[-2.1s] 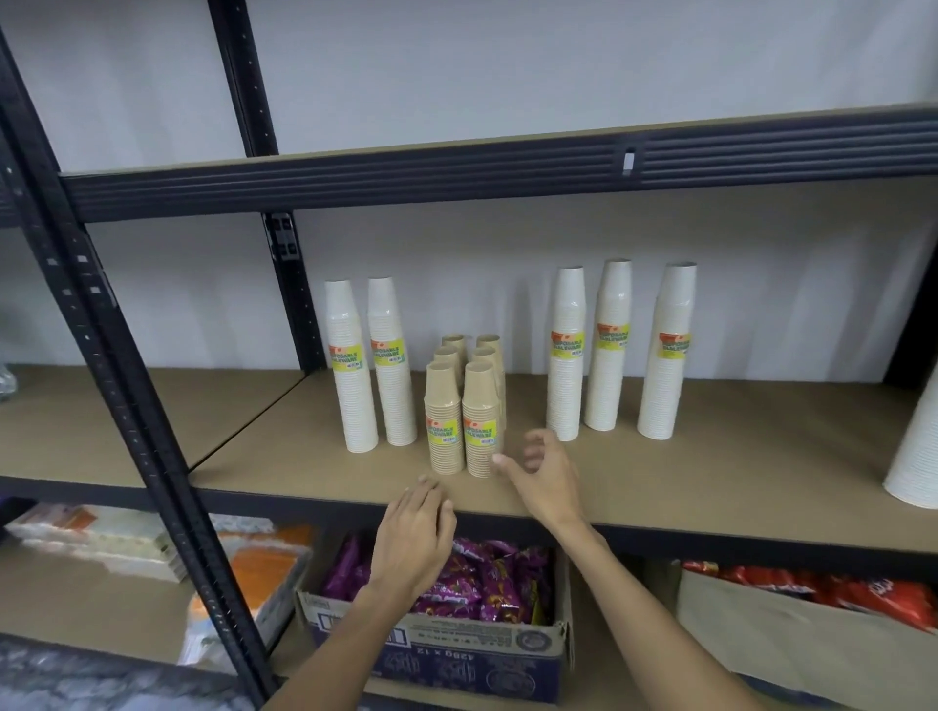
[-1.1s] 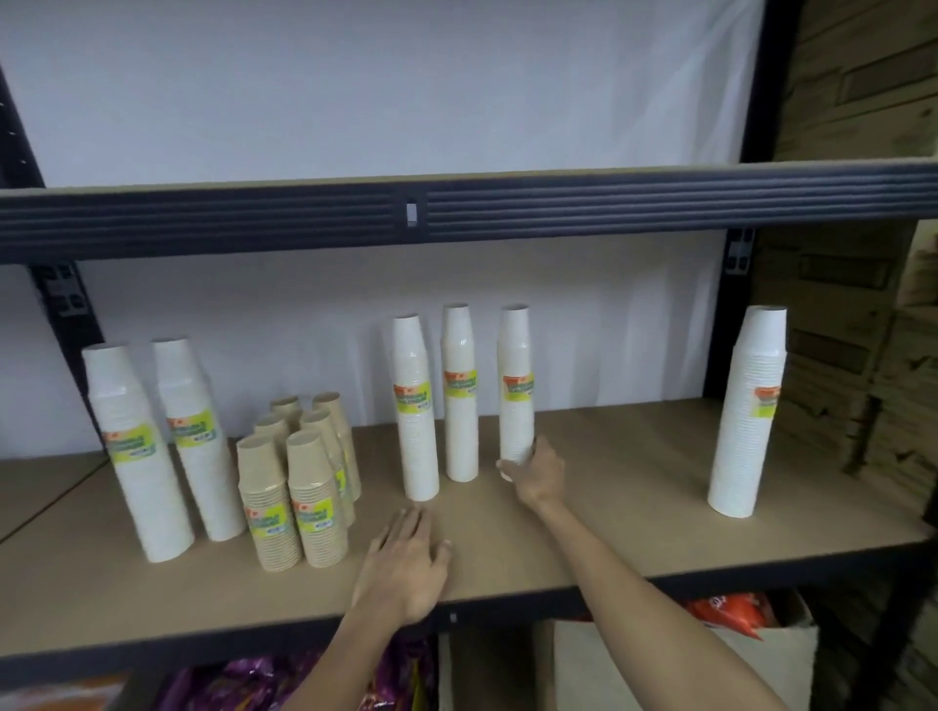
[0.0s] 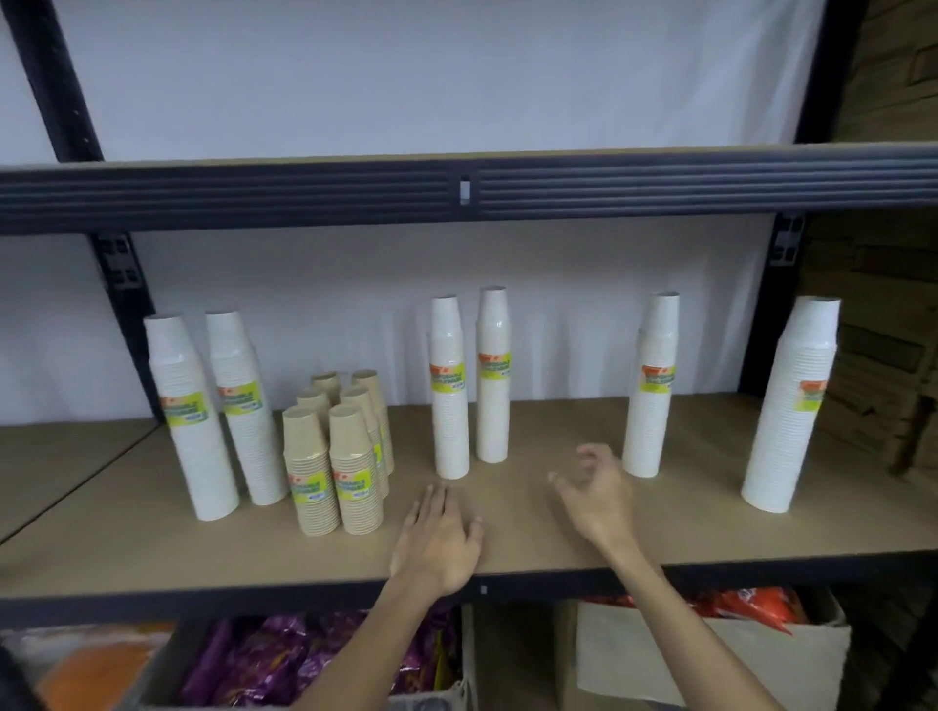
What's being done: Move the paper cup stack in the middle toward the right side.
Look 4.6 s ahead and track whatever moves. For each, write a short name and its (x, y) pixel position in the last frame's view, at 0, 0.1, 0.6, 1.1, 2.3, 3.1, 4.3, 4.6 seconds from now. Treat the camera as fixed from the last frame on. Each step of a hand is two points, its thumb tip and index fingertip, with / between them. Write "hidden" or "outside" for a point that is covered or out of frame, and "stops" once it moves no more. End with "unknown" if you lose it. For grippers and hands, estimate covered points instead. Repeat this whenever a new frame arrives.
tall white paper cup stack: (652, 386) (652, 386) (652, 386) (652, 386) (652, 386) (652, 386) (542, 400) (460, 407)
left hand: (475, 512)/(446, 477) (473, 514)/(445, 479) (471, 514)/(445, 478) (462, 522)/(442, 495) (445, 540)/(435, 502) (446, 539)/(436, 503) (448, 522)/(443, 512) (431, 536)/(430, 503)
right hand: (553, 478)/(579, 453) (509, 461)/(540, 431) (487, 456)/(512, 450) (488, 476)/(511, 468) (494, 458)/(536, 430) (473, 457)/(498, 450) (519, 482)/(547, 459) (444, 487)/(471, 464)

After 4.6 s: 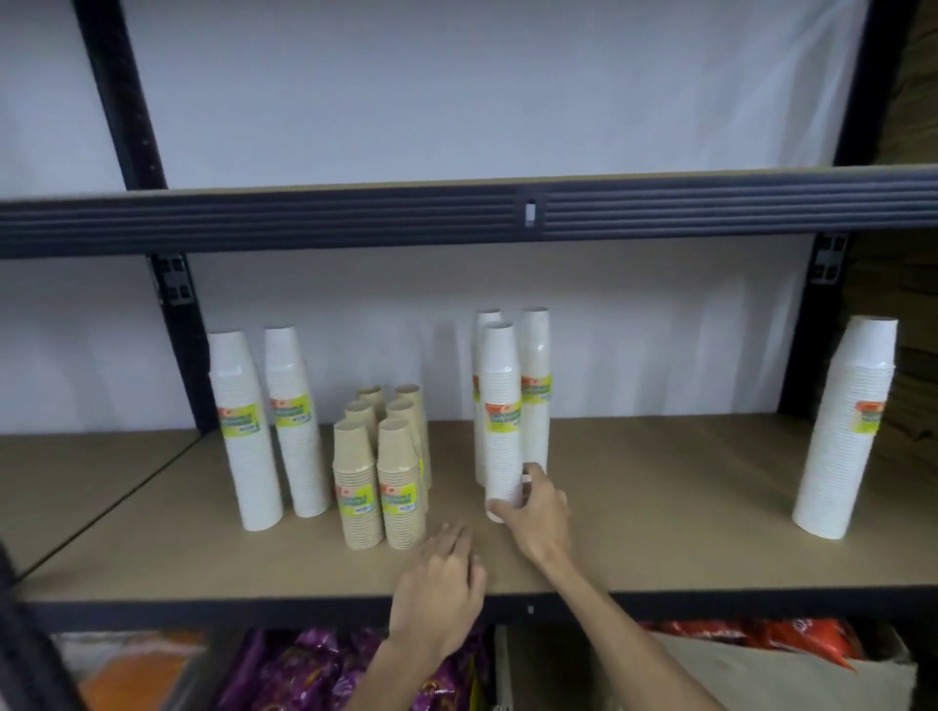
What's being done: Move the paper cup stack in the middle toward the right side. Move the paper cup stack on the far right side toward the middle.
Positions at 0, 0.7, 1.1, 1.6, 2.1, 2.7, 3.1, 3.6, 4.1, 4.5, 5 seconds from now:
tall white paper cup stack: (846, 428) (846, 428) (846, 428) (846, 428) (843, 424) (624, 418) (555, 419) (540, 415) stops
left hand: (477, 551)/(473, 518) (475, 555)/(471, 527) (474, 554)/(472, 526) (602, 550)/(596, 518) (653, 542)/(638, 503) (497, 575)/(496, 564) (480, 574)/(472, 552) (482, 571)/(474, 549) (483, 564)/(474, 535) (415, 594)/(424, 571) (227, 561)/(216, 535)
right hand: (487, 503)/(513, 479) (471, 493)/(502, 489) (469, 494)/(506, 484) (646, 506)/(648, 503) (797, 501)/(842, 471) (595, 494)/(623, 471) (525, 493)/(560, 472) (528, 505)/(550, 474) (519, 504)/(548, 471) (462, 559)/(464, 554) (241, 559)/(257, 520)

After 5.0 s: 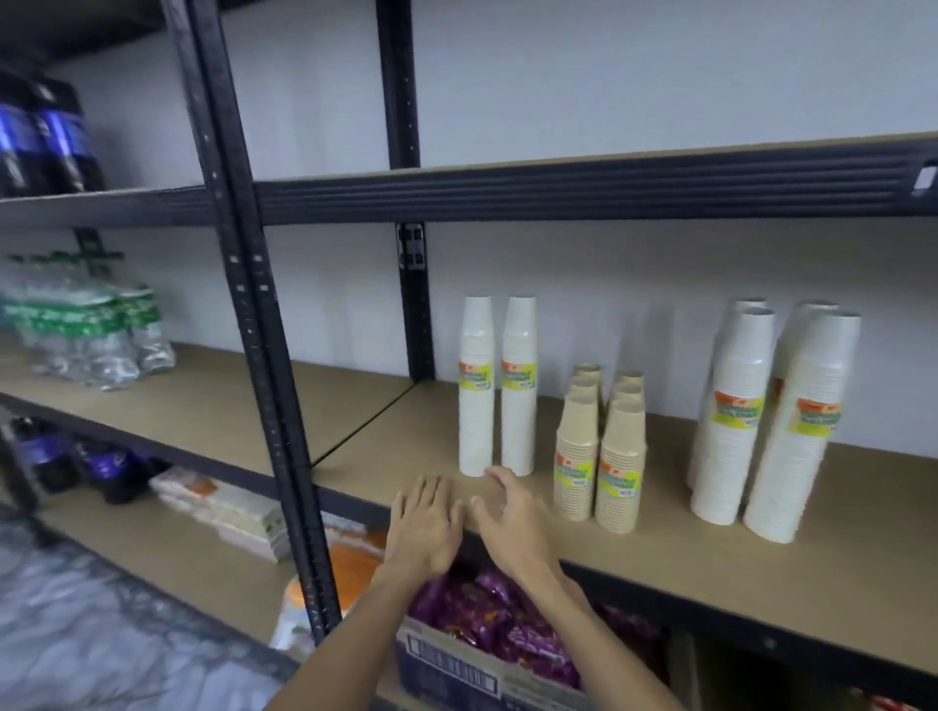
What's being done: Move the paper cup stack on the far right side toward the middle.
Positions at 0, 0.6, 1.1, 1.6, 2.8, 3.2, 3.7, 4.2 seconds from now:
tall white paper cup stack: (476, 386) (476, 385) (469, 384) (465, 380) (674, 458) (746, 447) (742, 439) (740, 436)
left hand: (456, 496)/(444, 471) (435, 491)/(431, 464) (437, 492)/(432, 462) (432, 490)/(427, 458) (618, 579)/(618, 549) (690, 558)/(676, 522) (688, 570)/(675, 526) (696, 580)/(677, 527)
right hand: (475, 497)/(485, 468) (463, 464)/(472, 465) (461, 458)/(469, 461) (445, 450)/(468, 440) (649, 563)/(673, 533) (712, 546)/(742, 524) (701, 531)/(736, 521) (701, 526)/(745, 512)

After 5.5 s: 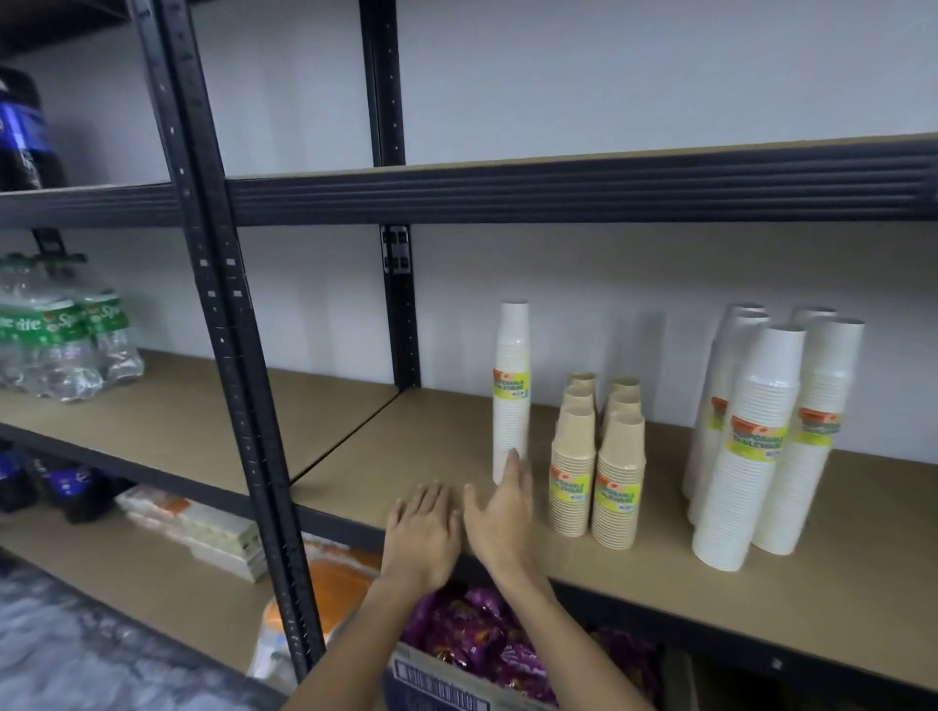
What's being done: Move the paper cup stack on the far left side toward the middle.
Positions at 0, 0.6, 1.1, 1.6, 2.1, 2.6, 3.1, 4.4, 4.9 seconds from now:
tall white paper cup stack: (511, 393) (504, 388) (529, 446) (758, 485) (844, 486) (808, 464) (805, 462) (824, 465) (820, 462)
left hand: (454, 504)/(447, 479) (452, 507)/(447, 480) (472, 548)/(475, 520) (681, 611)/(682, 569) (714, 582)/(673, 521) (718, 567)/(678, 500) (737, 555)/(699, 479) (801, 486)/(748, 373) (760, 451)/(710, 369)
right hand: (471, 484)/(516, 448) (487, 459)/(513, 439) (510, 533)/(532, 492) (731, 598)/(752, 544) (803, 583)/(829, 551) (771, 556)/(800, 519) (774, 556)/(813, 513) (788, 504)/(860, 390) (813, 511)/outside

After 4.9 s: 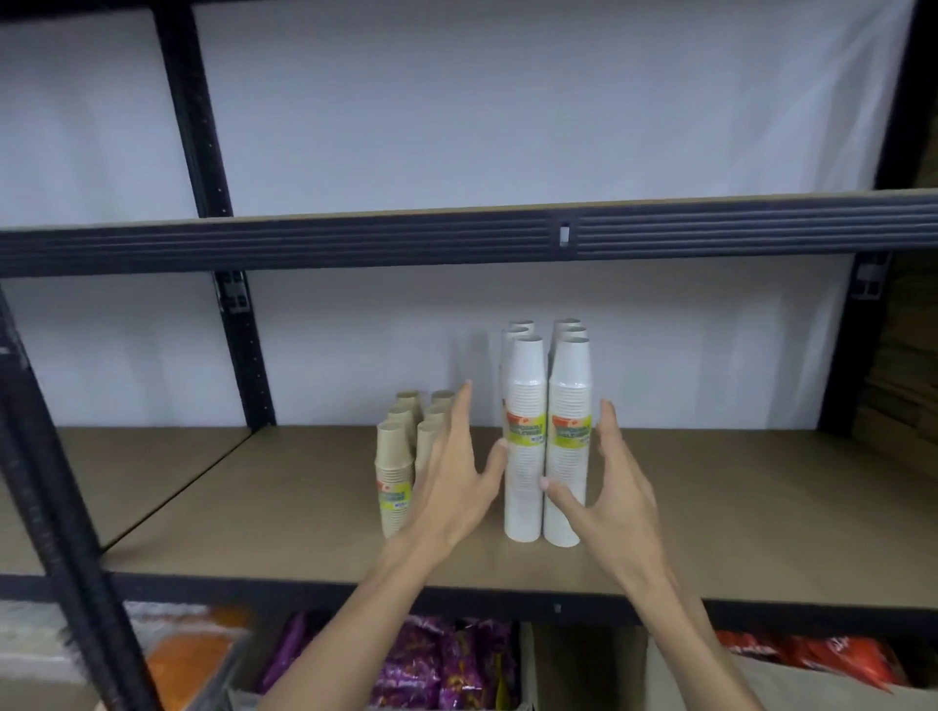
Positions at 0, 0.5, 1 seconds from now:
left hand: (507, 438)/(468, 377) (399, 455)/(380, 392) (411, 474)/(396, 401)
right hand: (543, 477)/(606, 394) (415, 463)/(450, 387) (410, 492)/(442, 398)

